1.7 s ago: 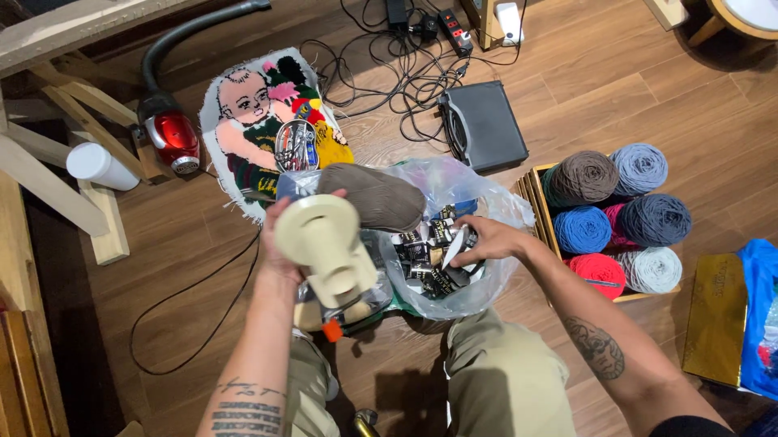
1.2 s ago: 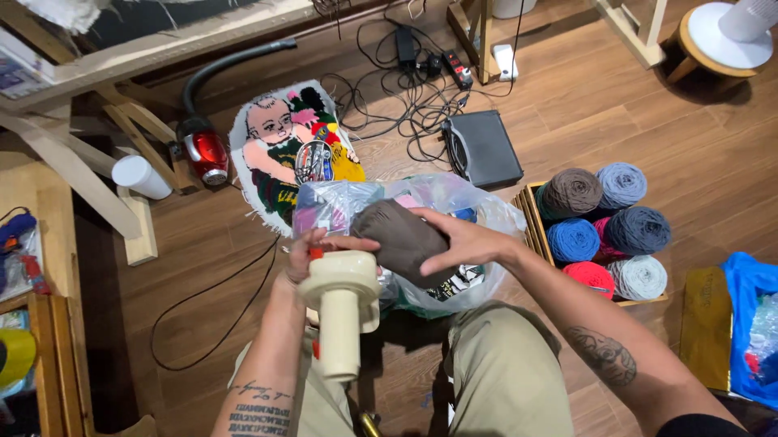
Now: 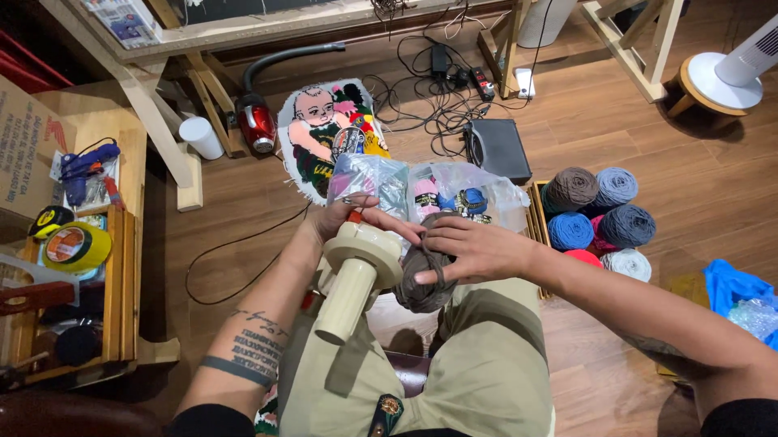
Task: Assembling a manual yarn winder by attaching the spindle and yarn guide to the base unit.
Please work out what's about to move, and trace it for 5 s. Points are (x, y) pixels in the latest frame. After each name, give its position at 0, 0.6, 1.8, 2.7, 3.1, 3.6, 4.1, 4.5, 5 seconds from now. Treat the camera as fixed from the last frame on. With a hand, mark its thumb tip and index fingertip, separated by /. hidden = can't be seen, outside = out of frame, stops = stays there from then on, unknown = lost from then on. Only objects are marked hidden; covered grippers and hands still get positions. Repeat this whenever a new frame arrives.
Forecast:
cream and orange yarn winder: (356, 273) (272, 260) (193, 295) (295, 272) (198, 270) (188, 275) (277, 267) (301, 281) (310, 312)
brown yarn skein: (428, 267) (434, 244) (454, 191) (424, 185) (420, 191) (422, 199) (370, 313) stops
left hand: (373, 202)/(412, 237) (249, 172)/(342, 198) (152, 232)/(233, 222) (271, 200)/(338, 203) (146, 208)/(225, 186) (111, 213)/(219, 184) (246, 193)/(317, 194) (278, 209)/(328, 221) (296, 242)/(329, 251)
right hand: (445, 274)/(415, 277) (455, 259)/(416, 233) (466, 224)/(443, 173) (440, 221)/(410, 171) (434, 223)/(404, 179) (421, 234)/(408, 171) (369, 261)/(364, 216) (357, 220)/(349, 221) (404, 163)/(397, 152)

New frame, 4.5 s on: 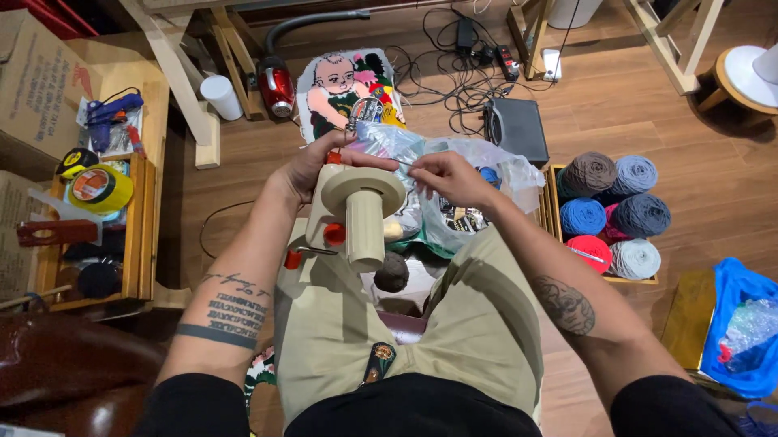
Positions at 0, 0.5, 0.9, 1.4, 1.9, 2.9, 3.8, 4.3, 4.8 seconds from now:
cream and orange yarn winder: (353, 212) (350, 249) (353, 260) (361, 262) (353, 267) (352, 272) (355, 272) (359, 279) (360, 264)
left hand: (353, 133)/(391, 164) (356, 176)/(380, 198) (368, 209)/(369, 211) (358, 206)/(357, 216) (345, 226)/(345, 233) (350, 228)/(349, 238) (349, 227)/(349, 231) (349, 227)/(358, 241) (312, 217)/(356, 236)
right hand: (415, 173)/(407, 174) (476, 129)/(471, 117) (457, 117)/(466, 86) (426, 210)/(422, 209) (407, 236)/(404, 237) (404, 240)/(401, 239) (407, 248)/(395, 243) (374, 249)/(377, 251) (428, 218)/(421, 207)

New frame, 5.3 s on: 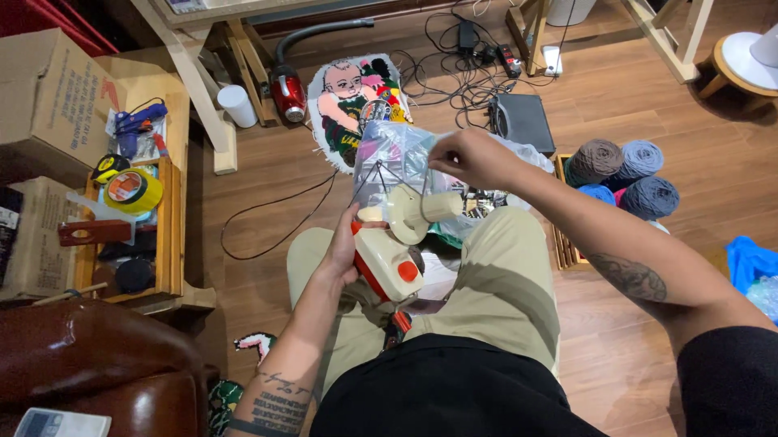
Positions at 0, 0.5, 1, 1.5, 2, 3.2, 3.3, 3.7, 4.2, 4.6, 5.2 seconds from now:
cream and orange yarn winder: (396, 243) (394, 249) (397, 243) (388, 251) (399, 242) (410, 236) (411, 236) (420, 236) (424, 232) stops
left hand: (353, 201)/(383, 224) (383, 223)/(387, 221) (377, 219)/(383, 222) (387, 232)/(389, 231) (375, 223)/(383, 219) (385, 205)/(400, 218) (385, 204)/(399, 218) (395, 207)/(410, 226) (402, 200)/(417, 208) (402, 205)/(414, 202) (408, 206)/(410, 199)
right hand: (432, 168)/(436, 170) (430, 203)/(432, 207) (444, 210)/(446, 209) (438, 216)/(442, 216) (454, 209)/(452, 212) (460, 192)/(459, 195) (459, 189)/(456, 191) (454, 180)/(452, 176) stops

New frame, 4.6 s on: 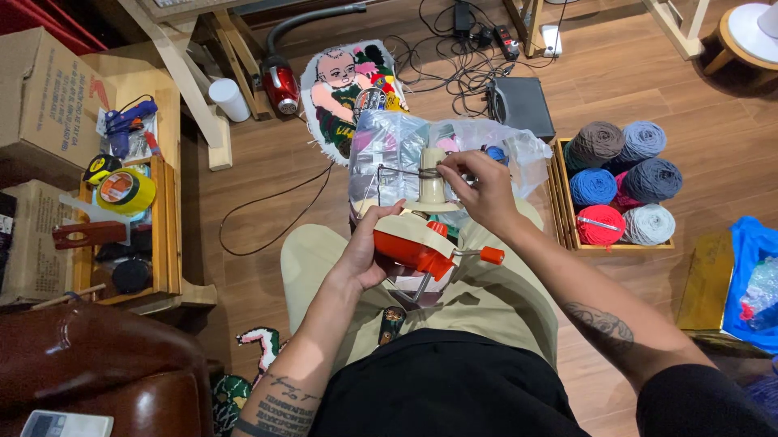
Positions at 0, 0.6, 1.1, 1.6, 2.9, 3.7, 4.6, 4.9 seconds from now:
cream and orange yarn winder: (417, 231) (421, 230) (428, 231) (430, 231) stops
left hand: (391, 204)/(405, 199) (397, 204)/(400, 195) (405, 204)/(408, 196) (407, 205)/(410, 197) (412, 207)/(410, 195) stops
right hand: (440, 167)/(443, 165) (444, 169)/(441, 166) (449, 162)/(447, 160) (456, 165)/(450, 163) (454, 166)/(454, 166) (461, 165)/(460, 162) (464, 163)/(460, 158) (463, 170)/(462, 168)

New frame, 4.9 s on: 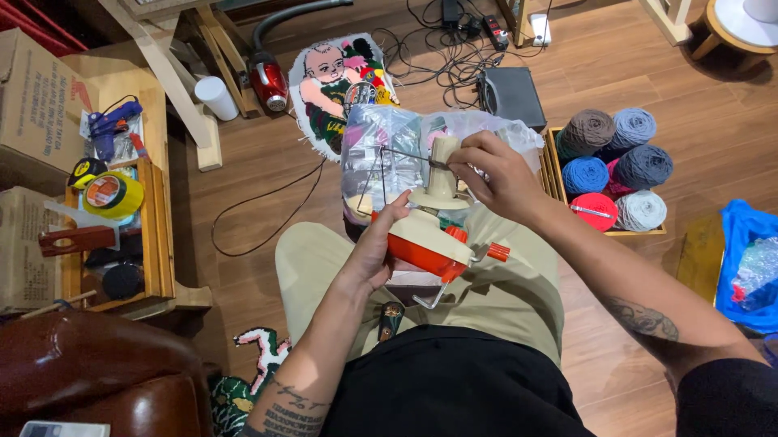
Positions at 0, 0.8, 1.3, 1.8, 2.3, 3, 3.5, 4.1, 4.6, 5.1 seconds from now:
cream and orange yarn winder: (430, 228) (435, 222) (432, 224) (431, 226) (429, 226) (432, 230) (429, 231) (422, 224) (422, 225) (414, 211)
left hand: (407, 207)/(407, 189) (410, 201)/(415, 184) (403, 199)/(416, 186) (401, 201)/(416, 189) (399, 206)/(415, 191) (403, 209)/(416, 191) (396, 210)/(414, 191) (390, 205)/(404, 195) (389, 209)/(402, 185) (379, 200)/(390, 178)
right hand: (455, 165)/(454, 163) (466, 152)/(466, 148) (463, 145)/(460, 141) (465, 156)/(460, 150) (460, 152)/(458, 147) (463, 160)/(461, 156) (464, 153)/(461, 130) (486, 126)/(478, 107) (417, 169)/(414, 156) (405, 207)/(399, 191)

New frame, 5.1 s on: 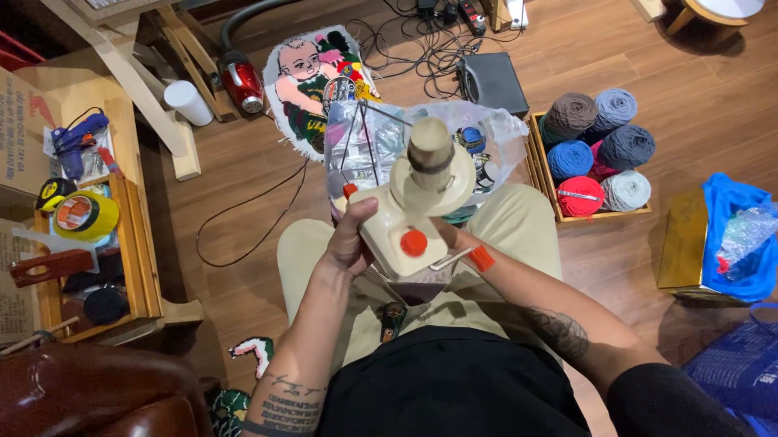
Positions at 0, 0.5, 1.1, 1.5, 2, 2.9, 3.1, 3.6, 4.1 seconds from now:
cream and orange yarn winder: (408, 214) (381, 182) (365, 185) (378, 181) (373, 178) (363, 175) (363, 178) (378, 179) (380, 182)
left hand: (373, 205)/(382, 181) (356, 192)/(370, 176) (354, 184)/(352, 178) (366, 186)/(364, 183) (374, 180)/(368, 176) (357, 177)/(351, 178) (351, 178)/(346, 177) (373, 187)/(364, 184) (377, 189)/(369, 186)
right hand: (399, 209)/(391, 194) (445, 172)/(432, 173) (415, 224)/(411, 214) (439, 165)/(440, 156) (441, 170)/(441, 167) (419, 214)/(417, 207) (415, 224)/(413, 217) (439, 176)/(437, 174) (447, 162)/(444, 158)

